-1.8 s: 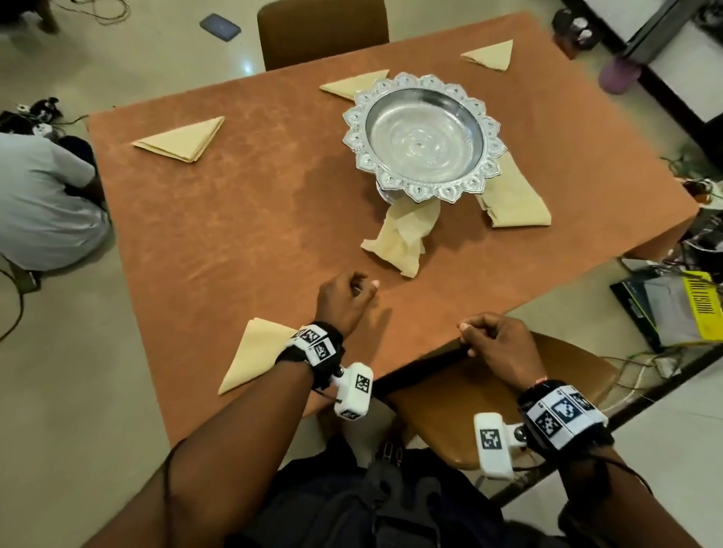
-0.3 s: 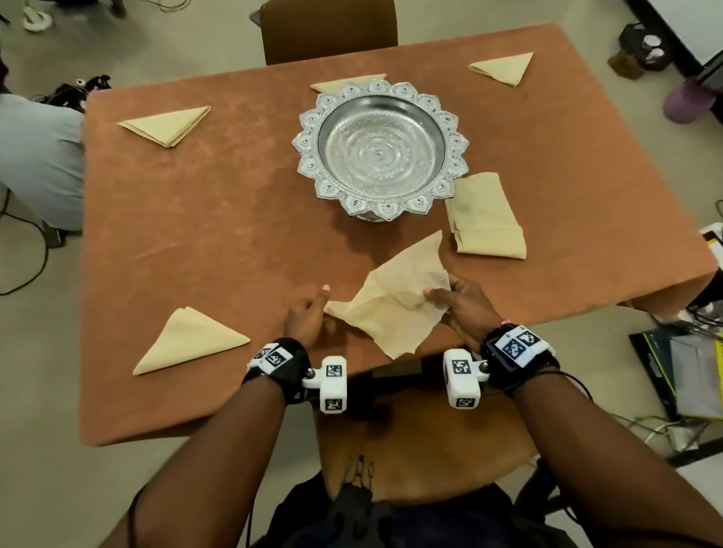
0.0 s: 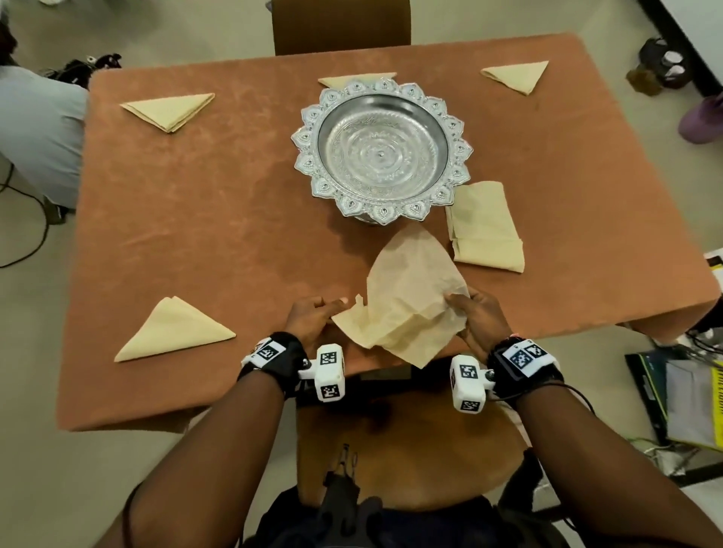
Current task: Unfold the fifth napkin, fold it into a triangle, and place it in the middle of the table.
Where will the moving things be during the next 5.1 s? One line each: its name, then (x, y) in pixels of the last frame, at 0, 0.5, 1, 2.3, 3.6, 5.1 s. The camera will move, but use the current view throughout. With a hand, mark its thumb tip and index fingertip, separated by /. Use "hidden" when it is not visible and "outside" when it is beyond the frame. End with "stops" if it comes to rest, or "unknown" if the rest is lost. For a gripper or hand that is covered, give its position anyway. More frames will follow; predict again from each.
pale yellow cloth napkin: (408, 298) (447, 306) (449, 309) (387, 278) (372, 300) (377, 300)
left hand: (348, 303)/(346, 312) (382, 298)/(376, 310) (385, 316)/(372, 322) (324, 310)/(322, 314) (310, 310)/(305, 318) (315, 339)/(305, 336)
right hand: (445, 299)/(439, 289) (469, 294)/(464, 292) (481, 283)/(475, 285) (456, 300)/(460, 277) (431, 274)/(436, 258) (446, 318)/(451, 309)

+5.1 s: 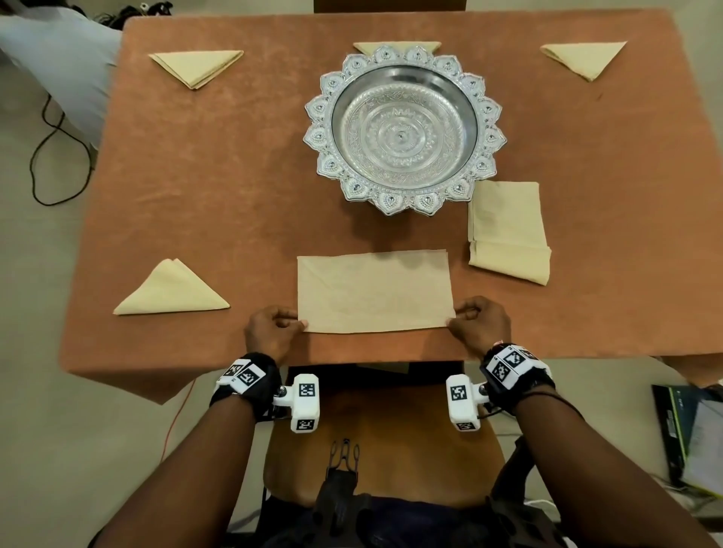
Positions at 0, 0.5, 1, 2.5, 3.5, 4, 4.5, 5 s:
pale yellow cloth napkin: (375, 292) (374, 284) (373, 292) (379, 292) (362, 291) (381, 278) (393, 290) (384, 246)
left hand: (306, 322)/(297, 317) (366, 323)/(365, 317) (308, 298)/(305, 297) (347, 318)/(316, 267) (370, 324)/(373, 329) (381, 289)/(376, 310) (358, 280)/(358, 286) (355, 275)/(351, 271)
right hand: (447, 322)/(455, 313) (371, 324)/(371, 321) (446, 301)/(449, 303) (430, 290)/(448, 254) (371, 267)/(380, 260) (400, 253)/(402, 256) (417, 264)/(418, 264) (419, 267)/(424, 259)

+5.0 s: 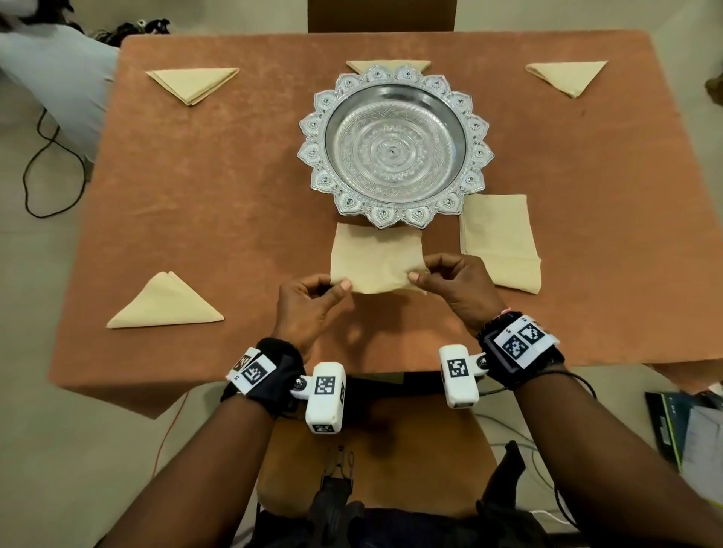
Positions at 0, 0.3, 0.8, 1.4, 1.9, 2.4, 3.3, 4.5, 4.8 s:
pale yellow cloth napkin: (377, 259) (375, 285) (376, 311) (378, 310) (386, 285) (391, 258) (385, 305) stops
left hand: (348, 287)/(345, 284) (350, 322)/(349, 319) (343, 331)/(338, 331) (344, 334)/(337, 331) (349, 288)/(344, 284) (346, 284)/(342, 273) (345, 326)/(344, 323) (354, 340)/(350, 338) (340, 326)/(334, 322)
right hand: (412, 279)/(417, 272) (402, 318)/(408, 315) (403, 337)/(412, 337) (407, 336)/(412, 333) (412, 293)/(416, 290) (427, 286)/(427, 279) (409, 333)/(418, 341) (401, 344)/(409, 343) (413, 320)/(416, 319)

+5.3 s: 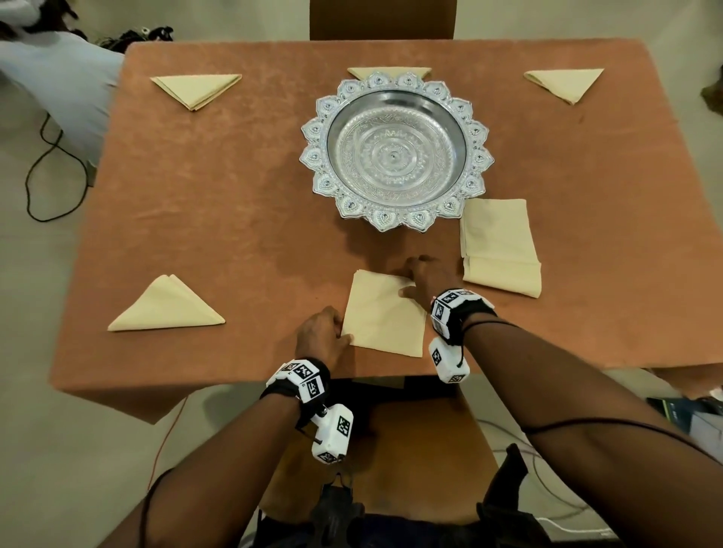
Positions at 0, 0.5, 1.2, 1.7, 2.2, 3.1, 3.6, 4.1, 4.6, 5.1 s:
pale yellow cloth napkin: (385, 313) (384, 313) (387, 282) (388, 320) (385, 310) (382, 308) (382, 310) (379, 298) (384, 309) (384, 311)
left hand: (349, 335)/(341, 324) (353, 332)/(343, 320) (339, 286)/(347, 276) (343, 335)/(351, 327) (348, 327)/(351, 322) (346, 323)/(345, 319) (341, 331)/(341, 325) (368, 332)/(371, 330) (350, 332)/(345, 326) (347, 330)/(338, 327)
right hand: (399, 292)/(409, 270) (402, 296)/(404, 285) (428, 282)/(424, 265) (425, 333)/(418, 323) (416, 325)/(412, 315) (409, 307)/(407, 292) (417, 319)/(415, 301) (387, 330)/(388, 324) (426, 320)/(431, 317) (421, 320)/(431, 316)

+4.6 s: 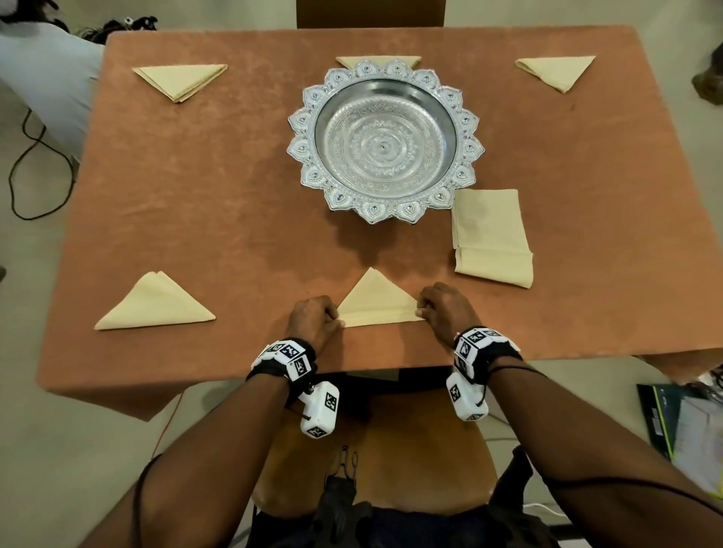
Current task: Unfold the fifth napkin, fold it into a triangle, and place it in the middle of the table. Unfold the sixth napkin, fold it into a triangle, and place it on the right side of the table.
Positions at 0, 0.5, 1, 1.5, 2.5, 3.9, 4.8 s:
pale yellow cloth napkin: (376, 303) (377, 305) (376, 305) (379, 264) (381, 294) stops
pale yellow cloth napkin: (491, 236) (491, 236) (491, 236) (491, 236) (491, 236) (491, 236) (613, 193)
left hand: (342, 326)/(337, 320) (339, 324)/(329, 321) (330, 325)/(332, 322) (332, 292)/(332, 287) (335, 303)/(326, 314) (459, 251)/(453, 253) (659, 168)/(657, 166)
right hand: (419, 313)/(423, 310) (413, 313)/(423, 309) (414, 315)/(419, 307) (419, 277)/(423, 268) (452, 303)/(449, 295) (654, 312)/(655, 316) (685, 156)/(677, 129)

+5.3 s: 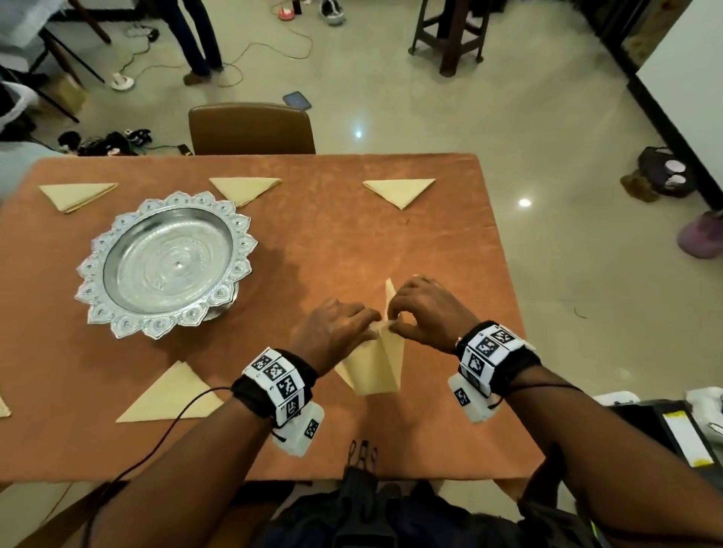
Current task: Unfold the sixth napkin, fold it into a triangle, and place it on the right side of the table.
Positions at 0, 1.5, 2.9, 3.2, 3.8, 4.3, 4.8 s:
pale yellow cloth napkin: (375, 351) (412, 333) (419, 290) (411, 327) (406, 370) (409, 379) (411, 359)
left hand: (374, 332)/(374, 322) (384, 328)/(376, 329) (375, 326)/(375, 323) (368, 388)/(369, 384) (356, 439)/(357, 436) (356, 433)/(358, 431) (355, 371)/(352, 350)
right hand: (393, 328)/(394, 320) (445, 319)/(443, 321) (485, 322)/(481, 319) (473, 382)/(466, 380) (470, 430)/(461, 426) (474, 446)/(469, 438) (470, 362)/(468, 360)

